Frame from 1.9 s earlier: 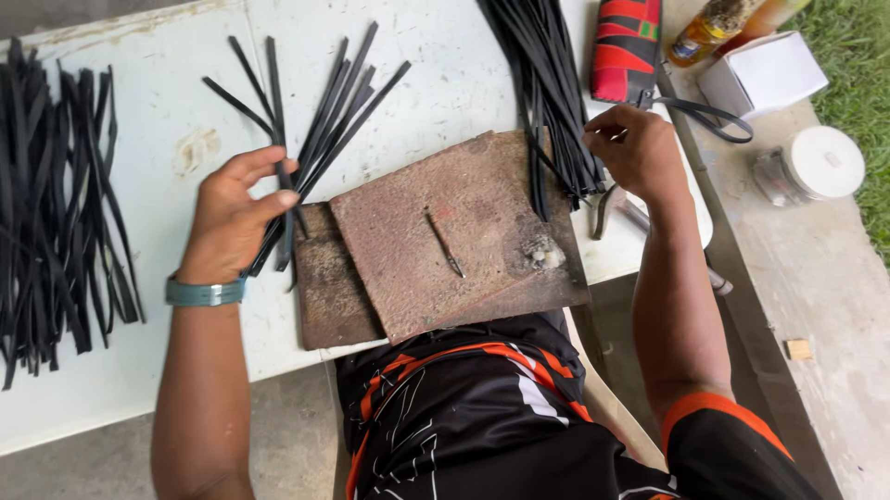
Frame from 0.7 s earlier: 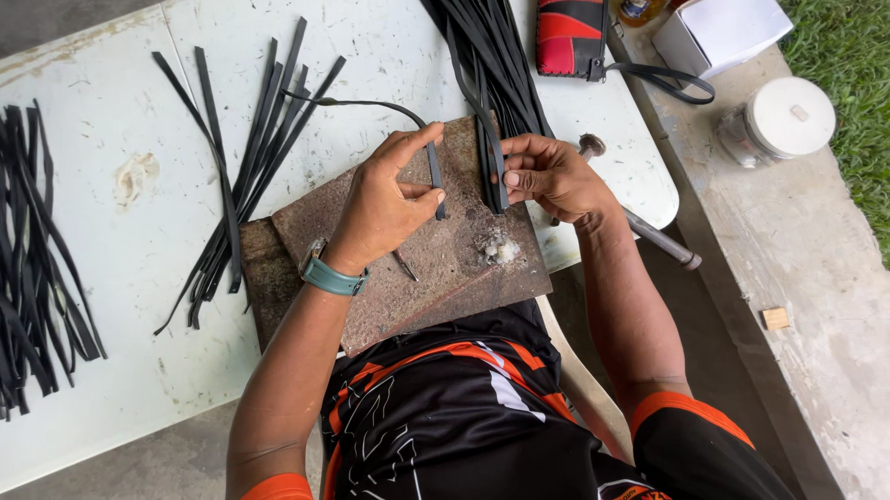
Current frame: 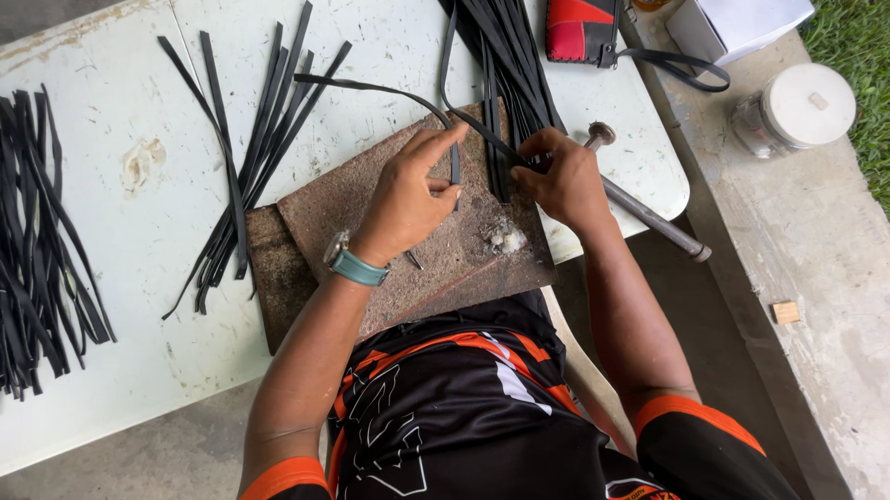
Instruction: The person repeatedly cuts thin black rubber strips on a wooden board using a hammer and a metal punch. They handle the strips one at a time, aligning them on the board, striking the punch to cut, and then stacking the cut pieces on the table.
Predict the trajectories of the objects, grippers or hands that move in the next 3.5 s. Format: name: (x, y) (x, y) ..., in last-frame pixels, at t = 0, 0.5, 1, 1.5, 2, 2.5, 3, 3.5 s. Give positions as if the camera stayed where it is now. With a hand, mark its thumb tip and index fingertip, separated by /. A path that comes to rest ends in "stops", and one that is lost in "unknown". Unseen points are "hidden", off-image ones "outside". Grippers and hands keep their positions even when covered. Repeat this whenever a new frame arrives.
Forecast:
large bundle of black rubber strips: (39, 243) (39, 243) (39, 243) (39, 243) (39, 243) (39, 243) (39, 243) (21, 235)
black rubber strip: (407, 96) (412, 106) (413, 99) (414, 103) (379, 84) outside hidden hidden
black rubber strip: (445, 94) (446, 93) (454, 88) (454, 88) (440, 86) (445, 109) (419, 85) (419, 85)
left hand: (458, 187)/(466, 122) (461, 193)/(468, 129) (465, 194)/(471, 126) (462, 198)/(474, 133) (417, 188)/(420, 112) outside outside outside
right hand: (517, 176)/(526, 154) (516, 175)/(503, 152) (509, 183)/(496, 151) (507, 190)/(492, 147) (518, 196)/(508, 147) (510, 209)/(502, 165) (399, 222)/(403, 178) (59, 239)/(122, 226)

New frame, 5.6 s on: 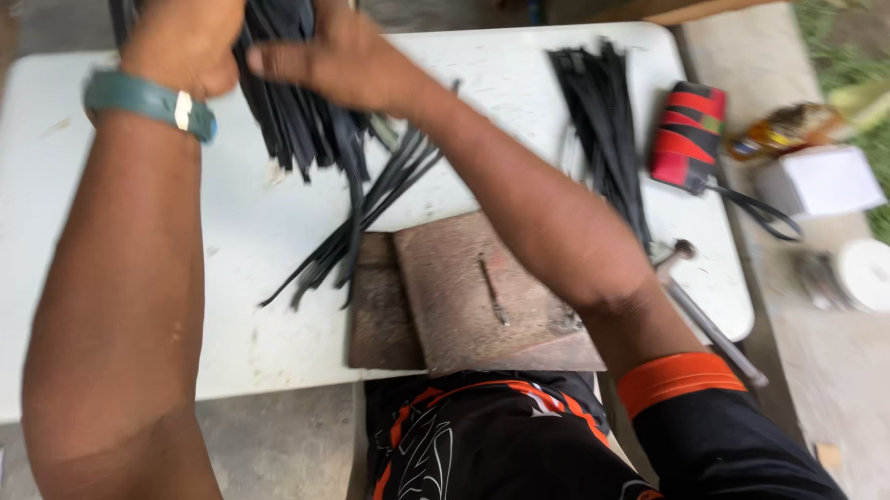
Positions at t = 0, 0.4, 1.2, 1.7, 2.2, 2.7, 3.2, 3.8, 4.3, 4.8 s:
large bundle of black rubber strips: (289, 90) (656, 141) (644, 224) stops
small bunch of black rubber strips: (375, 197) (375, 197) (375, 197) (357, 144) (353, 183) stops
black rubber strip: hidden hidden hidden hidden (497, 154) (520, 203) (533, 201) (525, 209) (521, 210) (516, 212)
right hand: (257, 63)/(279, 19) (621, 125)/(618, 102) (664, 224)/(688, 174) (565, 220)/(578, 205) (531, 248)/(533, 244) (586, 336)/(585, 319) (577, 344)/(572, 324) (572, 368)/(568, 347) (561, 330)/(560, 313) (544, 312)/(544, 301)

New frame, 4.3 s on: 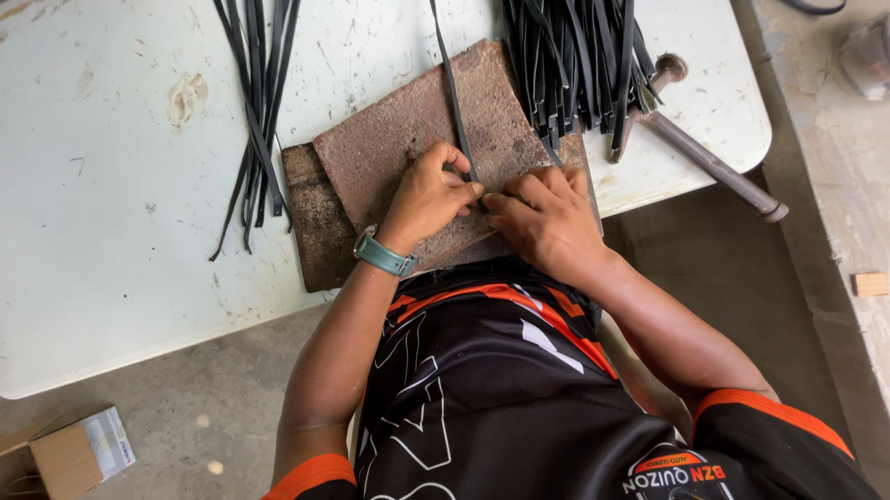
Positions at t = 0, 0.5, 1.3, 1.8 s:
thin metal punch: hidden (414, 194) (487, 194) (489, 184)
left hand: (481, 185)/(466, 170) (426, 198)/(401, 212) (475, 198)/(468, 198) (470, 196)/(459, 199)
right hand: (499, 223)/(491, 204) (484, 205)/(484, 192) (488, 232)/(481, 202) (491, 260)/(484, 218)

